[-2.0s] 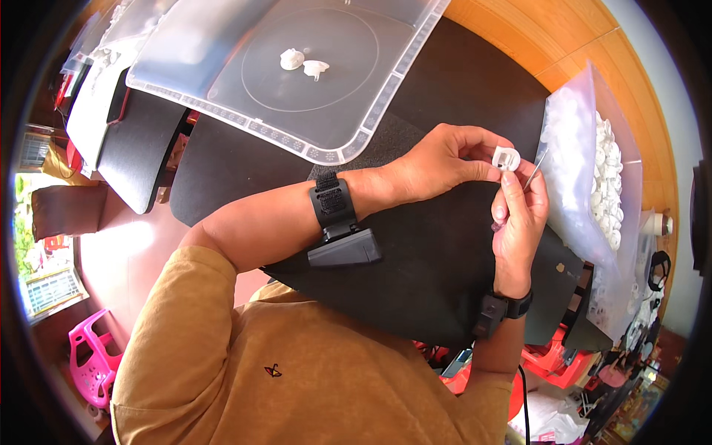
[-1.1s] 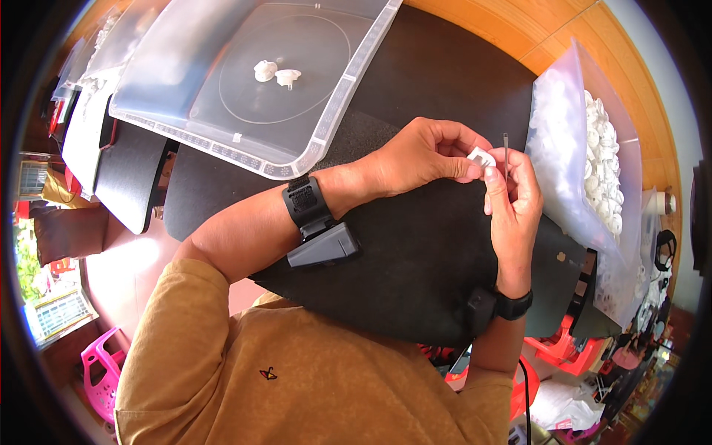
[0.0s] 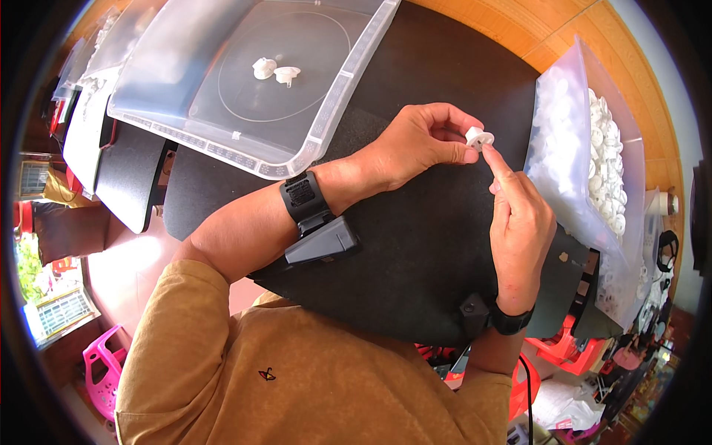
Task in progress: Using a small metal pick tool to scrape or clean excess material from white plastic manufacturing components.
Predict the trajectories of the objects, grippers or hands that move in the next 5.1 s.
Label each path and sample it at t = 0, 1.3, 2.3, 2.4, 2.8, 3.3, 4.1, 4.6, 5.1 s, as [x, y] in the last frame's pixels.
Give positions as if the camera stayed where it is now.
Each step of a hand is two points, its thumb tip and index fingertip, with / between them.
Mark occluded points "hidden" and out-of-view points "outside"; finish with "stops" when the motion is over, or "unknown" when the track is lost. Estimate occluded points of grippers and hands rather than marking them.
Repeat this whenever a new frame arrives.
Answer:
small metal pick tool: [489, 159] [489, 147] [508, 145] [504, 143] [497, 144] [491, 143] [492, 144] [483, 151] [546, 190]
right hand: [502, 185]/[490, 146] [505, 183]/[495, 143] [514, 182]/[507, 143] [515, 181]/[509, 142] [510, 182]/[503, 142] [503, 182]/[497, 142] [505, 185]/[500, 144] [495, 182]/[486, 146] [526, 179]/[542, 146]

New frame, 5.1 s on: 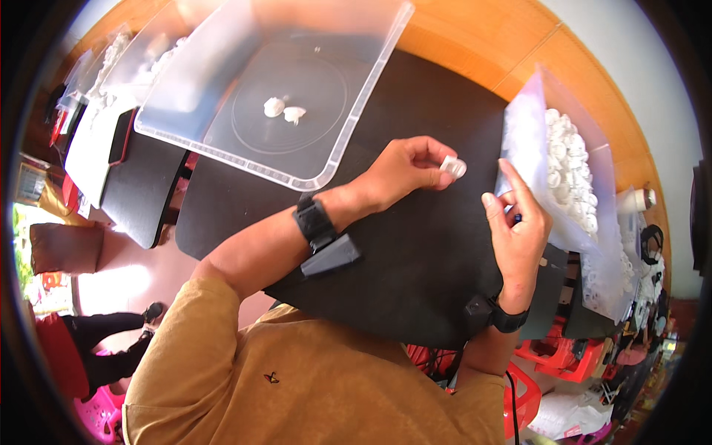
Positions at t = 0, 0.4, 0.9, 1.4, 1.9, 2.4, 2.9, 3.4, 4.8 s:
small metal pick tool: [511, 200] [600, 194] [550, 149] [551, 149] [594, 154] [499, 168] [487, 167] [479, 166] [494, 171]
white plastic component: [453, 168] [378, 86] [260, 52] stops
white plastic component: hidden hidden hidden hidden [570, 150] [466, 171] [451, 170] [425, 164] hidden
left hand: [453, 183]/[456, 165] [361, 116]/[374, 59] [469, 273]/[498, 261] [451, 248]/[461, 242] [470, 233]/[475, 224] [462, 183]/[470, 163] [459, 181]/[464, 161] [436, 141]/[453, 142] [457, 172]/[462, 165]
right hand: [493, 195]/[503, 165] [578, 187]/[582, 173] [537, 168]/[540, 151] [537, 163]/[540, 156] [569, 167]/[570, 152] [473, 180]/[475, 166] [462, 179]/[464, 173] [463, 179]/[474, 169] [461, 179]/[472, 178]

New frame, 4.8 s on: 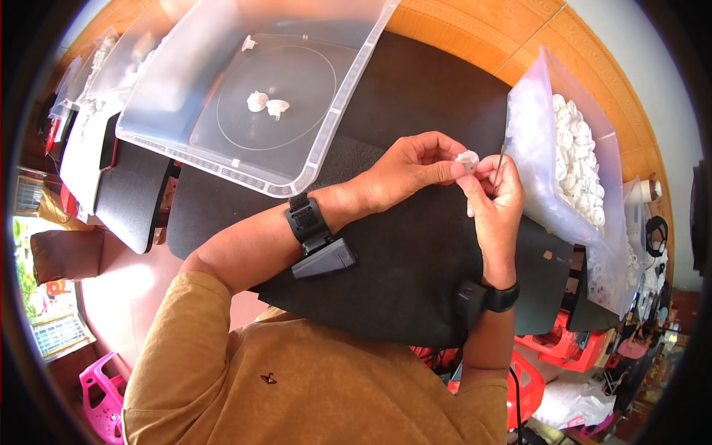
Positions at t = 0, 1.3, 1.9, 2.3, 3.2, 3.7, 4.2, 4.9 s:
small metal pick tool: [500, 164] [470, 161] [468, 162] [469, 162] [470, 162] [474, 164] [473, 164] [481, 162]
white plastic component: [467, 161] [452, 141] [455, 143] [456, 144] stops
left hand: [460, 165]/[466, 156] [449, 144]/[455, 134] [448, 150]/[454, 137] [449, 152]/[455, 138] stops
right hand: [464, 172]/[476, 171] [475, 174]/[469, 150] [476, 175]/[469, 154] [475, 174]/[468, 156] [476, 173]/[469, 156] [477, 175]/[471, 159] [478, 175]/[470, 159] [480, 172]/[476, 161]

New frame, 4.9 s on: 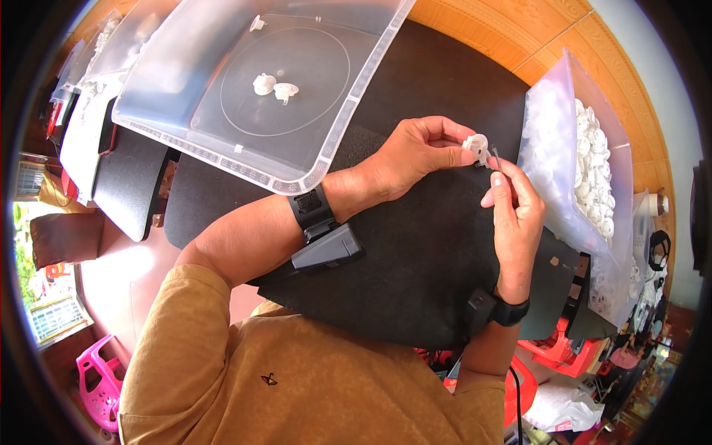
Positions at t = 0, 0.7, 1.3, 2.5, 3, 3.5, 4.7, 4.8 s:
small metal pick tool: [497, 162] [495, 164] [490, 164] [491, 165] [491, 166] [484, 179] [487, 166] [486, 165]
white plastic component: [476, 146] [477, 145] [478, 148] [479, 150] [479, 151] [475, 164] [477, 150] [477, 149]
left hand: [470, 153]/[475, 140] [468, 146]/[477, 139] [470, 152]/[479, 141] [474, 160]/[480, 144] [473, 159]/[480, 145] [466, 177]/[475, 163] [471, 158]/[482, 142] [471, 156]/[481, 141]
right hand: [496, 173]/[492, 161] [500, 176]/[491, 169] [494, 177]/[489, 167] [496, 177]/[485, 178] [493, 179]/[479, 184] [493, 189]/[485, 194] [491, 181]/[489, 173] [490, 180]/[488, 173]

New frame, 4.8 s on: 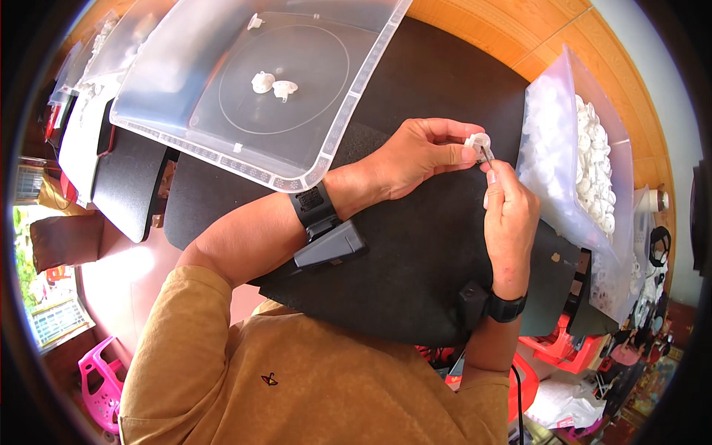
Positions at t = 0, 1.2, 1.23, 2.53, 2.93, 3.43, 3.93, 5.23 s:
small metal pick tool: [487, 159] [517, 160] [514, 160] [487, 156] [485, 154] [483, 164] [509, 154] [478, 156]
white plastic component: [478, 144] [484, 163] [484, 163] [473, 146] [472, 145] [471, 153] [472, 144] [469, 139]
left hand: [472, 151]/[482, 135] [478, 171]/[487, 156] [478, 168]/[487, 152] [473, 156]/[480, 138] [471, 158]/[479, 139] [471, 166]/[477, 147] [473, 159]/[481, 138] [469, 156]/[475, 133]
right hand: [491, 174]/[489, 167] [500, 168]/[493, 163] [504, 167]/[496, 160] [503, 189]/[493, 155] [501, 189]/[491, 156] [498, 191]/[490, 163] [516, 184]/[512, 157] [489, 181]/[483, 152]

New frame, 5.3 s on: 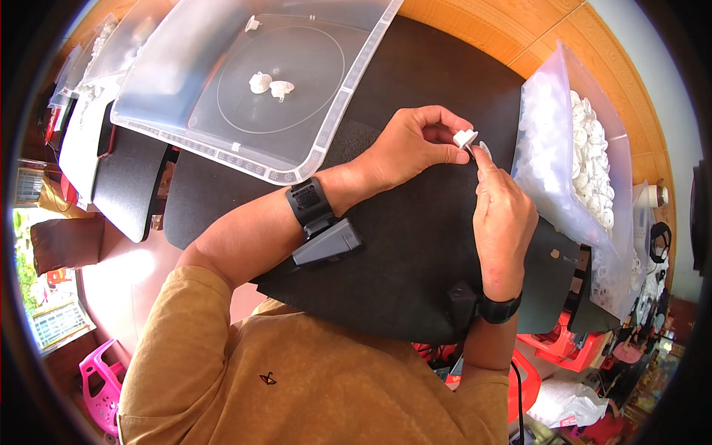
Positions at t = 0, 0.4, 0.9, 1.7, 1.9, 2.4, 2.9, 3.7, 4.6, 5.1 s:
small metal pick tool: [474, 155] [473, 156] [479, 146] [511, 165] [517, 154] [505, 163] [524, 158] [537, 168] [514, 165] [486, 158]
white plastic component: [465, 138] [463, 137] [408, 94] [252, 20] stops
white plastic component: [485, 149] [485, 149] [477, 150] [477, 147] [477, 153] [473, 166] [480, 165] [486, 162] [480, 175] [465, 132]
left hand: [464, 155]/[468, 133] [463, 155]/[467, 133] [342, 28]/outside [473, 154]/[476, 141] [468, 155]/[478, 146] [479, 162]/[480, 154] [476, 173]/[481, 157] [482, 173]/[484, 156] [475, 186]/[482, 171] [462, 141]/[469, 125]
right hand: [486, 179]/[479, 151] [482, 176]/[476, 155] [477, 159]/[483, 144] [482, 166]/[496, 152] [483, 163]/[487, 147] [489, 160]/[487, 156] [493, 163]/[491, 158] [497, 168]/[503, 157] [487, 166]/[494, 169] [491, 175]/[484, 151]

